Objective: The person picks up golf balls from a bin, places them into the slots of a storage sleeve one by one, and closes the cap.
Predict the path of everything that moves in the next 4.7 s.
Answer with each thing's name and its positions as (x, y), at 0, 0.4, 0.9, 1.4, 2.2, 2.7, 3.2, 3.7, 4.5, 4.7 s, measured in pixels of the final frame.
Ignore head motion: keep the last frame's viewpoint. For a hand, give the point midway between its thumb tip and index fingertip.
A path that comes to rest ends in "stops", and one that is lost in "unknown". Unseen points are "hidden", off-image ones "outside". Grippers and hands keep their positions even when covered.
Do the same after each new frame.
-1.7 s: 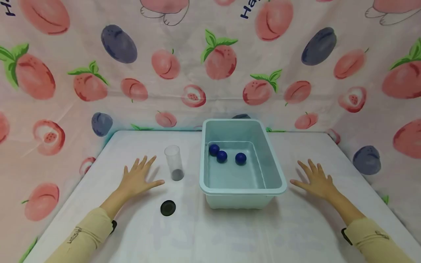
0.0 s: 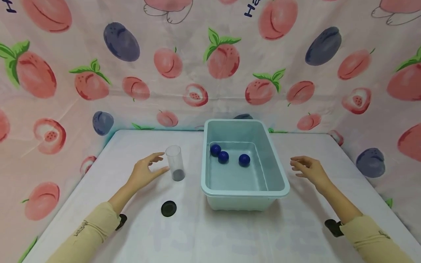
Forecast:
left hand: (169, 160) (171, 156) (180, 156) stops
right hand: (292, 160) (291, 155) (288, 149) (289, 141) (279, 121) (259, 116) (247, 122) (240, 128) (241, 134) (240, 139)

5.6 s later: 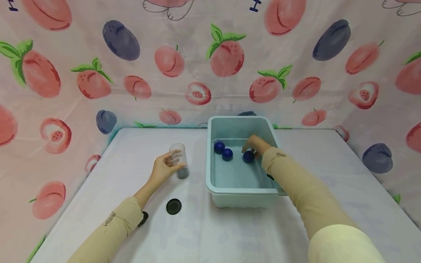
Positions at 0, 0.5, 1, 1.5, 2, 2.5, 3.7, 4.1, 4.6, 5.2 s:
clear plastic tube: (180, 161) (180, 162) (180, 162) (180, 162) (180, 162) (182, 159) (187, 153) stops
blue golf ball: (249, 157) (248, 156) (246, 151) (242, 149) (237, 143) (233, 142) (221, 136) (210, 137) (205, 137) (186, 167)
left hand: (185, 158) (184, 158) (185, 159) (184, 160) (185, 158) (185, 154) (192, 150) (194, 148) stops
right hand: (246, 150) (248, 151) (247, 145) (243, 143) (236, 137) (233, 136) (222, 128) (212, 129) (205, 129) (211, 127)

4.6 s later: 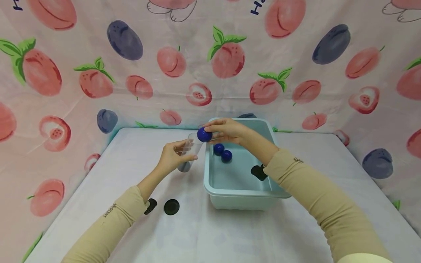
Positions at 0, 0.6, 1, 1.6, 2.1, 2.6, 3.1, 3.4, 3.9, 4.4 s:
blue golf ball: (205, 134) (185, 165) stops
right hand: (205, 128) (211, 126) (217, 128) (222, 130) (225, 133) (228, 140) (230, 145) (230, 147) (225, 155) (230, 147)

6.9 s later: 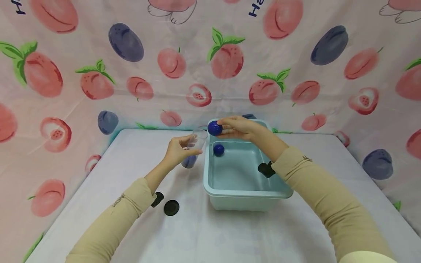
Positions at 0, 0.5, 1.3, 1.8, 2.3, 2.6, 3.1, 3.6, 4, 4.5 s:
blue golf ball: (214, 129) (209, 130) (195, 150) (194, 150) (193, 150) (193, 152) (191, 151) stops
right hand: (219, 123) (212, 124) (210, 125) (212, 124) (217, 127) (219, 129) (220, 133) (220, 137) (220, 139) (224, 146)

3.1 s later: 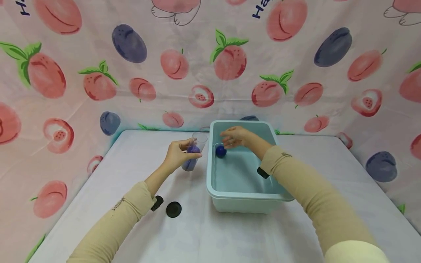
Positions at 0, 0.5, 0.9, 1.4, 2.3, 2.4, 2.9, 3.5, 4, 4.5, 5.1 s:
blue golf ball: (220, 151) (220, 151) (220, 151) (220, 151) (220, 155) (220, 156) (220, 158) (221, 152) (223, 148) (221, 143) (219, 137)
right hand: (222, 134) (222, 139) (222, 141) (226, 147) (222, 150) (221, 152) (221, 154) (223, 147) (222, 144) (223, 137) (222, 131)

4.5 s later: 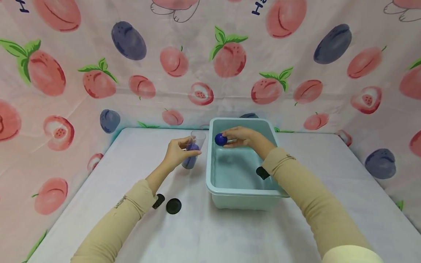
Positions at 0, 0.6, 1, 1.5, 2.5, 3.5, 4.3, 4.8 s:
clear plastic tube: (193, 150) (194, 150) (195, 149) (195, 150) (185, 151) (174, 157) (170, 159) (169, 160)
blue golf ball: (189, 161) (190, 162) (190, 161) (191, 161) (183, 163) (175, 168) (171, 169) (171, 169)
blue golf ball: (193, 150) (194, 151) (194, 150) (194, 151) (185, 153) (174, 159) (170, 161) (170, 161)
blue golf ball: (221, 140) (219, 134) (215, 131) (199, 139) (187, 142) (173, 149) (169, 151) (168, 152)
left hand: (199, 144) (199, 144) (200, 143) (200, 144) (190, 145) (178, 150) (173, 153) (172, 154)
right hand: (223, 135) (222, 129) (218, 126) (210, 125) (198, 133) (181, 174) (172, 200) (174, 195)

